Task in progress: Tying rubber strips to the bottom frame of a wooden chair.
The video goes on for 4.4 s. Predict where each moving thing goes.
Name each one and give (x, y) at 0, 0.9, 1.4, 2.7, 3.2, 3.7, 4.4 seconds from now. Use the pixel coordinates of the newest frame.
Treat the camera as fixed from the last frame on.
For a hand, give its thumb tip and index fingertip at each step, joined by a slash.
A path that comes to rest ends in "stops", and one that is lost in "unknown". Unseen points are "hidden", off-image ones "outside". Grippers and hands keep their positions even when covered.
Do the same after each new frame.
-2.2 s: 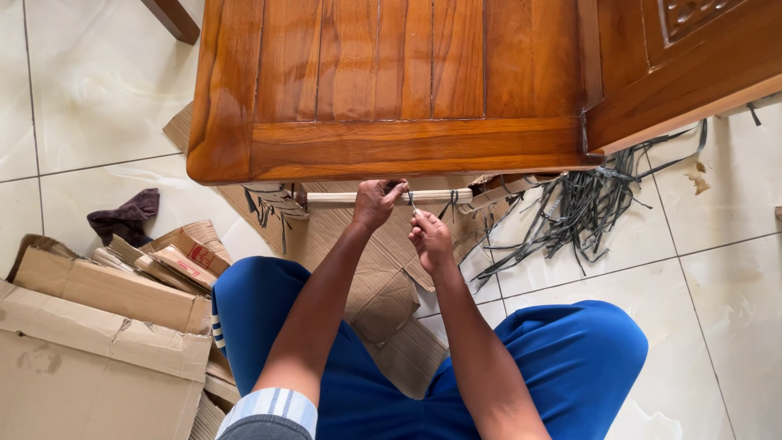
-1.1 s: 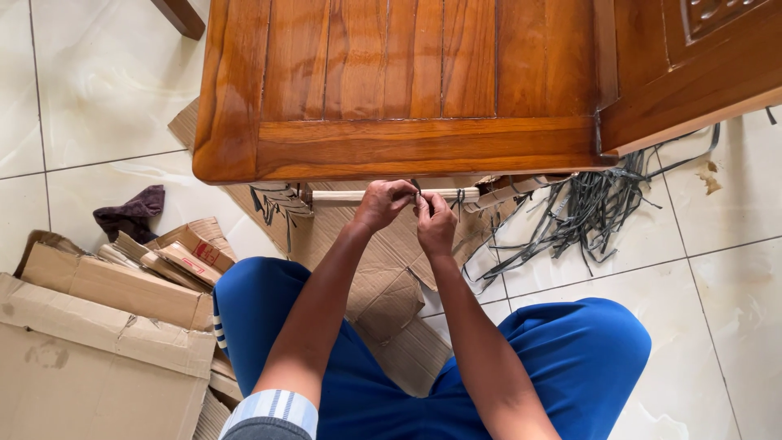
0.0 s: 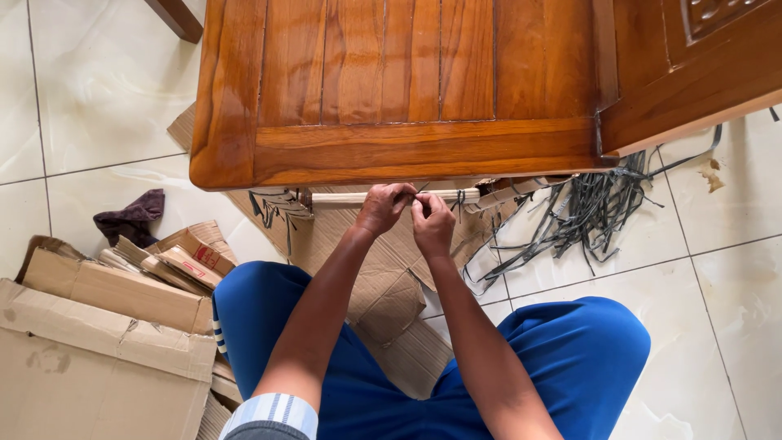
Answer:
black rubber strip: (418, 193) (419, 197) (419, 202) (396, 198) stops
black rubber strip: hidden hidden hidden (462, 232) (408, 220) (399, 250) (389, 229)
left hand: (409, 200)/(414, 195) (411, 200)/(416, 197) (411, 197)/(415, 193) (423, 221)/(422, 219) (392, 232)/(393, 226) (383, 278)/(386, 271) (353, 194)/(359, 171)
right hand: (415, 202)/(415, 198) (415, 203)/(416, 198) (415, 213)/(418, 212) (436, 257)/(437, 247) (392, 258)/(389, 257) (410, 233)/(404, 225) (384, 244)/(386, 233)

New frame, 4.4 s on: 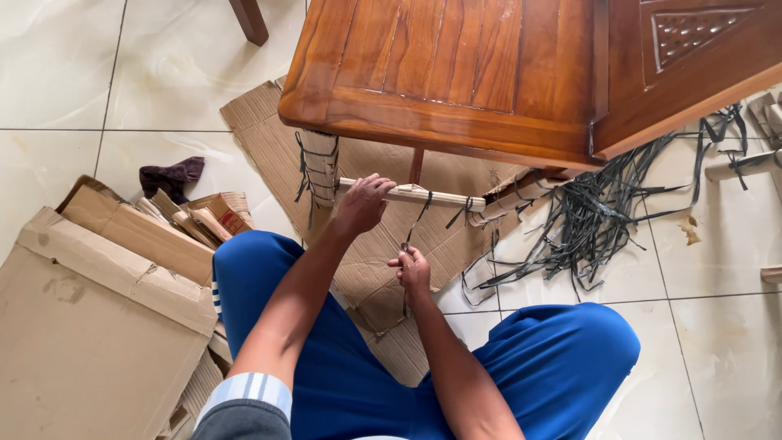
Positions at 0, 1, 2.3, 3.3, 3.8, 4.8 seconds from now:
black rubber strip: (408, 242) (388, 253) (395, 201) (394, 216) stops
left hand: (385, 204)/(394, 186) (388, 201)/(380, 212) (391, 204)/(393, 201) (390, 204)/(389, 202) (392, 203)/(392, 200) (394, 212)/(397, 209)
right hand: (403, 253)/(404, 246) (394, 228)/(398, 222) (395, 192)/(395, 198) (398, 233)/(398, 224) (397, 236)/(390, 229) (393, 232)/(392, 220)

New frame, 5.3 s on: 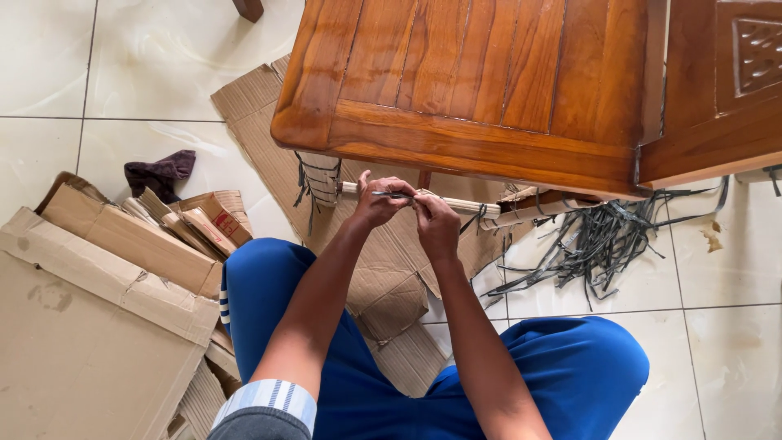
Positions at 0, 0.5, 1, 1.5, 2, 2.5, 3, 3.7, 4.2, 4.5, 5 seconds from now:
black rubber strip: (401, 196) (413, 195) stops
left hand: (412, 201)/(415, 196) (412, 197)/(414, 192) (412, 206)/(410, 201) (411, 181)/(407, 185) (403, 171)/(400, 173) (417, 185)/(412, 190) (407, 200)/(415, 192) (409, 199)/(411, 195) (410, 199)/(411, 195) (410, 197)/(410, 189) (411, 195)/(408, 196)

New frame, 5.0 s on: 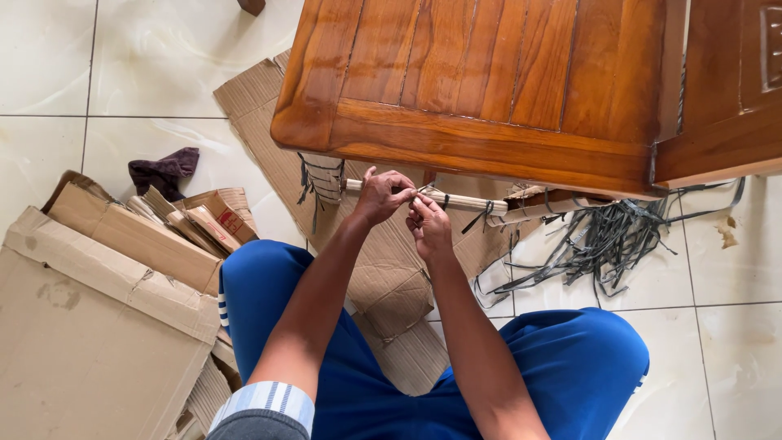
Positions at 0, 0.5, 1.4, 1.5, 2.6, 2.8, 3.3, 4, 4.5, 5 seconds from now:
black rubber strip: (417, 192) (416, 195) (421, 207) (423, 209) (432, 188) stops
black rubber strip: hidden hidden hidden hidden (486, 251) (492, 240) (454, 230) (404, 238) (396, 239) (395, 216)
left hand: (413, 192)/(410, 193) (412, 186)/(407, 189) (420, 190)/(410, 188) (424, 203)/(414, 188) (457, 230)/(469, 209) (459, 251)/(470, 241) (449, 234)/(444, 235) (405, 211)/(401, 211) (388, 213)/(387, 207) (384, 176)/(389, 169)
right hand: (416, 199)/(415, 194) (414, 201)/(416, 199) (418, 226)/(418, 227) (421, 227)/(419, 228) (474, 258)/(480, 245) (474, 257)/(480, 242) (445, 249)/(445, 241) (410, 251)/(410, 248) (397, 243)/(398, 237) (395, 217)/(394, 206)

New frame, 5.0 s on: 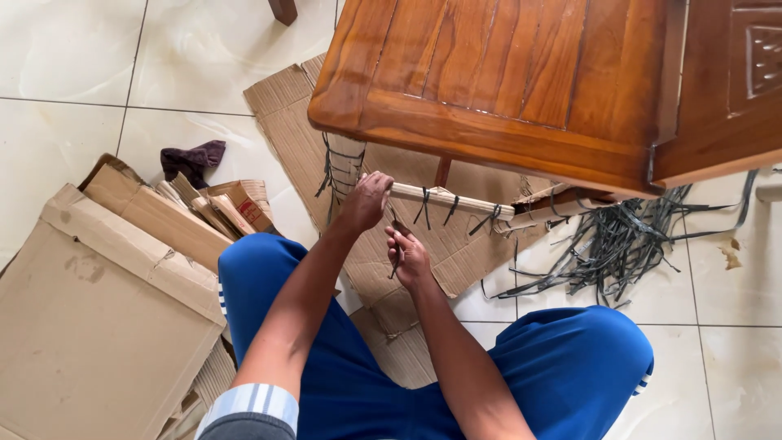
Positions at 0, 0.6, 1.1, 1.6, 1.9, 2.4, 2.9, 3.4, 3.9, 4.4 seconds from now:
black rubber strip: (396, 232) (392, 236) (396, 209) (396, 196) (398, 199) (399, 199) (398, 207) stops
left hand: (387, 193)/(393, 186) (400, 193)/(389, 203) (394, 194)/(396, 193) (395, 194)/(396, 191) (400, 198)/(398, 196) (401, 190)/(397, 191) stops
right hand: (396, 233)/(396, 223) (392, 226)/(395, 220) (386, 228)/(383, 222) (403, 177)/(400, 189) (401, 174)/(397, 182) (409, 204)/(401, 218) (398, 218)/(397, 213) (399, 226)/(393, 223) (401, 228)/(399, 229) (398, 233)/(395, 232)

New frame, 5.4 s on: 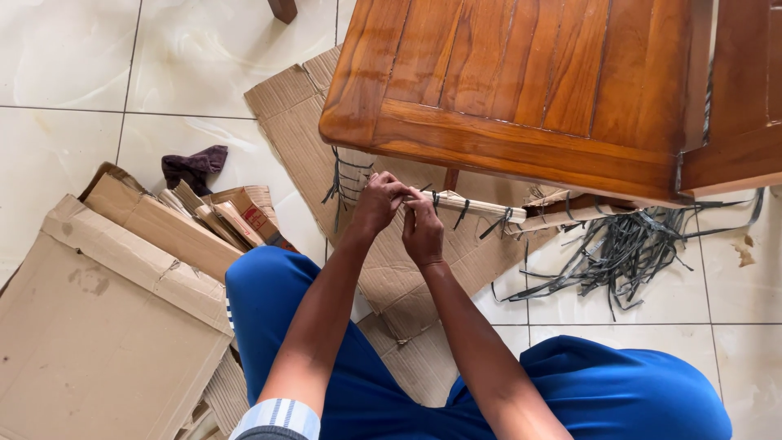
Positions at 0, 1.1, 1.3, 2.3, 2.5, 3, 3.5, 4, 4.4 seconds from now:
left hand: (403, 198)/(409, 195) (400, 191)/(406, 189) (399, 188)/(407, 184) (402, 184)/(402, 184) (399, 180)/(400, 178) (400, 177)/(401, 175) (405, 188)/(392, 178) (404, 186)/(404, 186) (402, 190)/(406, 185)
right hand: (410, 207)/(407, 208) (406, 195)/(404, 194) (403, 197)/(403, 195) (405, 199)/(406, 198) (405, 207)/(404, 207) (402, 210)/(402, 211) (407, 209)/(407, 199) (412, 208)/(409, 194) (408, 206)/(408, 189)

